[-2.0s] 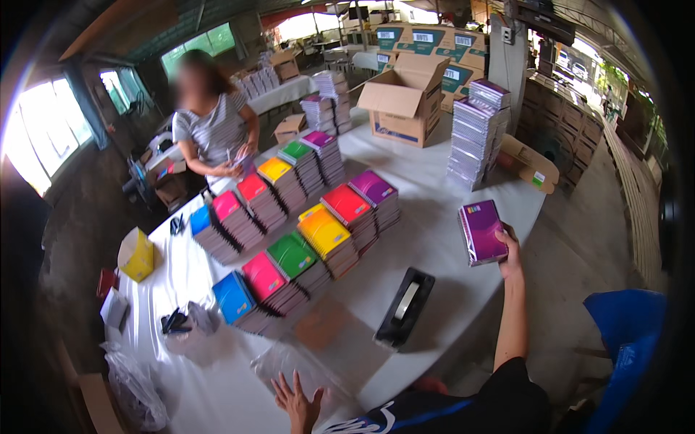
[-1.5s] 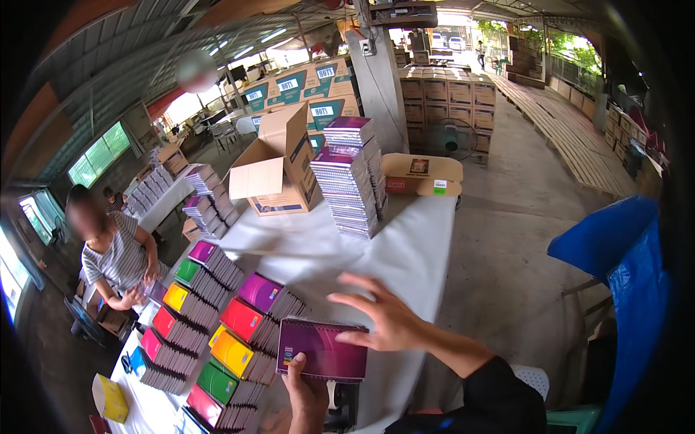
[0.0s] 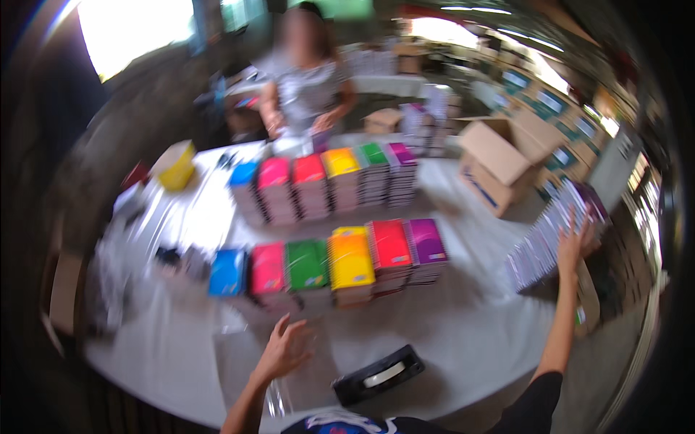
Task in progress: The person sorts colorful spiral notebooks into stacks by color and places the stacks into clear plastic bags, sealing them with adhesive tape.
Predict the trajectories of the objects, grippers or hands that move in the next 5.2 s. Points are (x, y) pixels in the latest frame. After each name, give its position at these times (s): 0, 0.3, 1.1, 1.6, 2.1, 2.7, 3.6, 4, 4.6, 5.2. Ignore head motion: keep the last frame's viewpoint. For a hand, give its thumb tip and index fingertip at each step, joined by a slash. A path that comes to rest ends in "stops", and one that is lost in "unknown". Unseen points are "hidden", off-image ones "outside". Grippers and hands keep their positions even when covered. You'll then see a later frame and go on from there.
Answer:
notebook bundle with blue cover: (227, 271) (227, 271) (218, 256) (219, 299) (269, 321) (282, 321) (298, 325) (297, 329) (299, 321) (288, 329)
pair of yellow spiral notebooks: (351, 258) (351, 258) (351, 258) (351, 258) (350, 245) (338, 254) (290, 323) (288, 328) (288, 320) (273, 330)
pair of red spiral notebooks: (390, 243) (390, 243) (390, 243) (390, 243) (390, 243) (390, 243) (398, 234) (388, 247) (392, 216) (291, 306)
left hand: (312, 355)/(306, 325) (243, 311)/(218, 298) (207, 272)/(216, 253) (202, 304)/(215, 291) (259, 325)/(263, 308) (268, 317)/(279, 305) (291, 330)/(299, 319) (291, 333)/(298, 323) (283, 313)/(299, 309) (241, 307)/(291, 309)
right hand: (565, 228)/(572, 204) (472, 213)/(469, 181) (218, 272)/(232, 257) (371, 298)/(349, 252) (371, 262)/(360, 240) (373, 268)/(368, 253) (422, 256)/(407, 238) (407, 269)/(392, 250) (405, 242)/(416, 236) (307, 321)/(306, 302)

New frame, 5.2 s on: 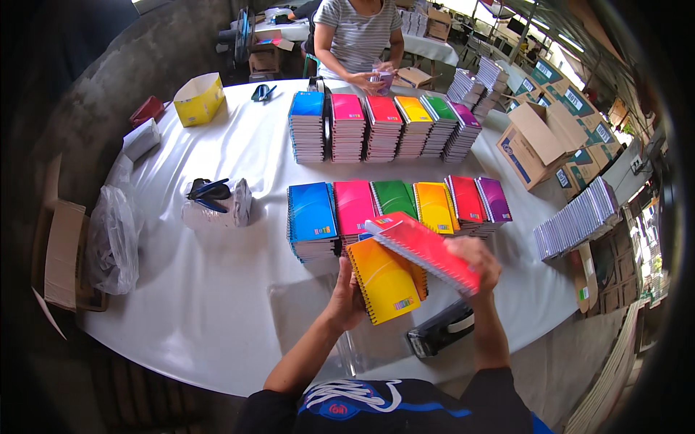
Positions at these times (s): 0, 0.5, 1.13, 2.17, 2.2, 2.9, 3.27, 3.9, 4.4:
notebook bundle with blue cover: (386, 279) (364, 303) (360, 300) (379, 314) (380, 314) (368, 294) (364, 292) (372, 294) (370, 313)
pair of red spiral notebooks: (424, 251) (365, 300) (361, 298) (396, 284) (397, 283) (378, 253) (367, 255) (376, 255) (393, 276)
yellow spiral notebook: (433, 206) (433, 206) (436, 204) (380, 314) (381, 314) (368, 295) (364, 294) (373, 294) hidden
left hand: (339, 256)/(384, 258) (354, 301)/(364, 296) (349, 294)/(357, 288) (372, 314)/(377, 303) (372, 314)/(378, 303) (366, 290)/(367, 278) (361, 291)/(360, 279) (346, 277)/(364, 276) (363, 314)/(373, 306)
right hand: (443, 265)/(452, 245) (421, 236)/(424, 204) (449, 228)/(444, 208) (493, 239)/(491, 197) (496, 242)/(493, 201) (376, 326)/(373, 279) (397, 243)/(394, 216) (440, 236)/(442, 223) (482, 228)/(480, 184)

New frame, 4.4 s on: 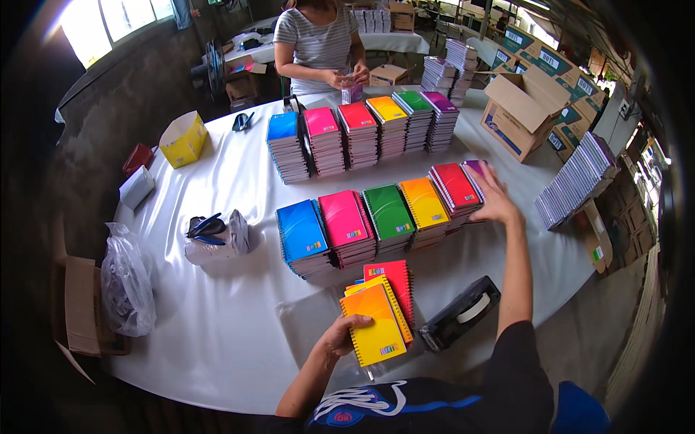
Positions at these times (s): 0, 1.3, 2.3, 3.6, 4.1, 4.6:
notebook bundle with blue cover: (376, 317) (349, 369) (352, 348) (358, 331) (347, 327) (347, 319)
pair of red spiral notebooks: (391, 278) (376, 325) hidden hidden hidden hidden
purple spiral notebooks: (476, 174) (338, 376) hidden hidden hidden hidden
left hand: (367, 319)/(378, 310) (332, 352)/(358, 347) (368, 359)/(325, 327) (334, 349)/(318, 329) (327, 361)/(318, 337) (359, 347)/(330, 305)
right hand: (476, 212)/(465, 168) (370, 363)/(352, 363) (363, 367)/(358, 319) (367, 333)/(362, 323) (355, 329)/(351, 320) (352, 327)/(359, 293)

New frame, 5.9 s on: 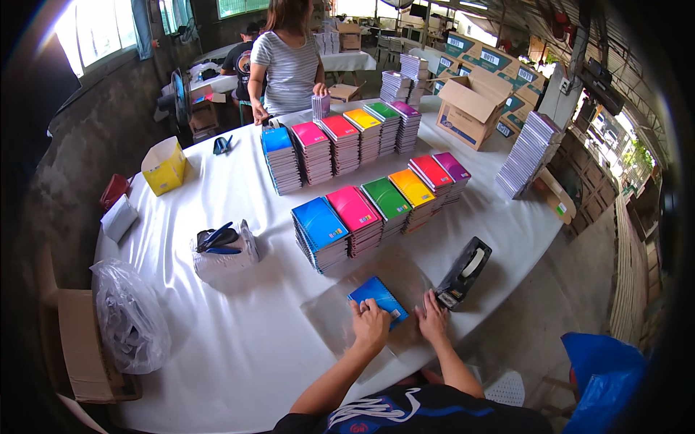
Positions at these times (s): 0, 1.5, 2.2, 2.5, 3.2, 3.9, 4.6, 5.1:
clear plastic wrapping sheet: (371, 309) (389, 304) (386, 306) (386, 300) (386, 305) (387, 305) (385, 307) (384, 312)
left hand: (381, 318)/(372, 316) (383, 319)/(379, 314) (382, 318)/(372, 313) (383, 317)/(395, 285) (373, 324)/(377, 295) (374, 320)/(381, 297) (379, 332)/(364, 300) (395, 326)/(371, 295)
right hand: (415, 311)/(427, 293) (425, 268)/(425, 265) (416, 294)/(419, 278) (405, 308)/(397, 285) (399, 279)/(394, 258) (424, 270)/(395, 267) (395, 302)/(389, 299) (386, 312)/(376, 309)

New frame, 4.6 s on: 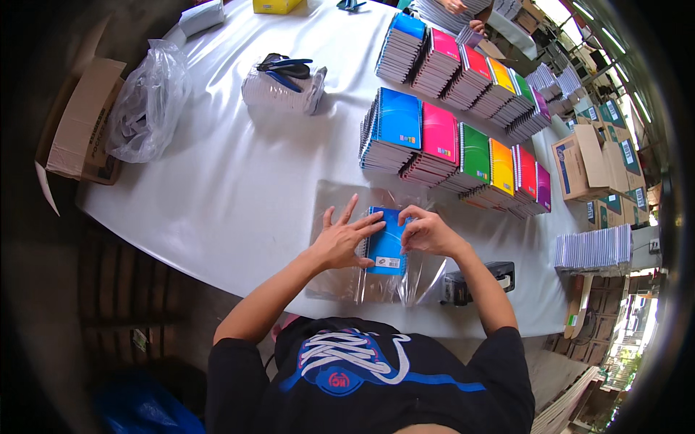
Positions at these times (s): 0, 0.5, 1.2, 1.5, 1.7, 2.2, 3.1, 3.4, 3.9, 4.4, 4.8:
notebook bundle with blue cover: (386, 241) (387, 242) (383, 241) (386, 243) (386, 244) (385, 242) (383, 240) (380, 253) (372, 249) (373, 245) (378, 235)
clear plastic wrapping sheet: (393, 247) (388, 251) (380, 246) (385, 245) (385, 246) (384, 246) (383, 240) (380, 253) (371, 249) (373, 245) (377, 240)
left hand: (367, 265)/(381, 224) (385, 272)/(389, 225) (376, 247)/(385, 220) (379, 250)/(387, 222) (379, 251)/(389, 223) (379, 251)/(389, 220) (387, 263)/(344, 194) (368, 276)/(364, 212) (367, 272)/(361, 203) (347, 260)/(365, 252) (344, 269)/(375, 247)
right hand: (405, 251)/(403, 244) (390, 253)/(383, 242) (435, 258)/(467, 244) (475, 294)/(461, 293) (478, 294)/(467, 288) (450, 297)/(448, 293) (384, 258)/(416, 227) (379, 277)/(409, 240) (391, 283)/(422, 231) (374, 285)/(392, 256) (379, 272)/(377, 246)

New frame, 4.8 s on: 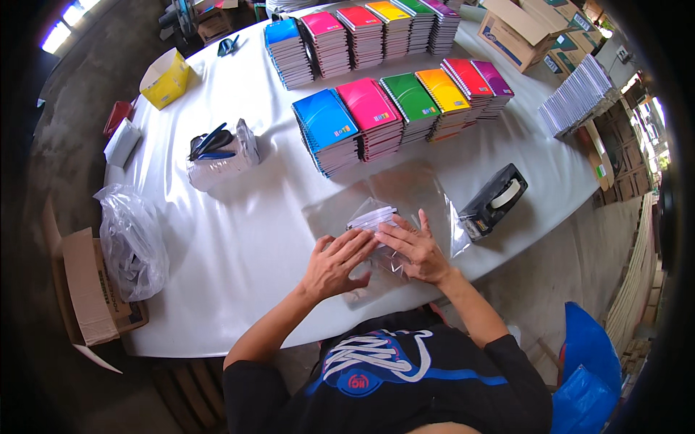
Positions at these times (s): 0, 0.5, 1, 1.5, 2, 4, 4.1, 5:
left hand: (367, 271)/(377, 239) (361, 212)/(372, 202) (367, 274)/(378, 235) (359, 276)/(380, 234) (352, 283)/(385, 244) (370, 226)/(369, 215) (369, 227)/(368, 214) (374, 257)/(385, 246)
right hand: (398, 254)/(379, 236) (395, 254)/(378, 239) (398, 265)/(386, 242) (498, 214)/(490, 213) (486, 210)/(478, 207) (381, 222)/(376, 212) (381, 223)/(377, 213) (500, 207)/(490, 207)

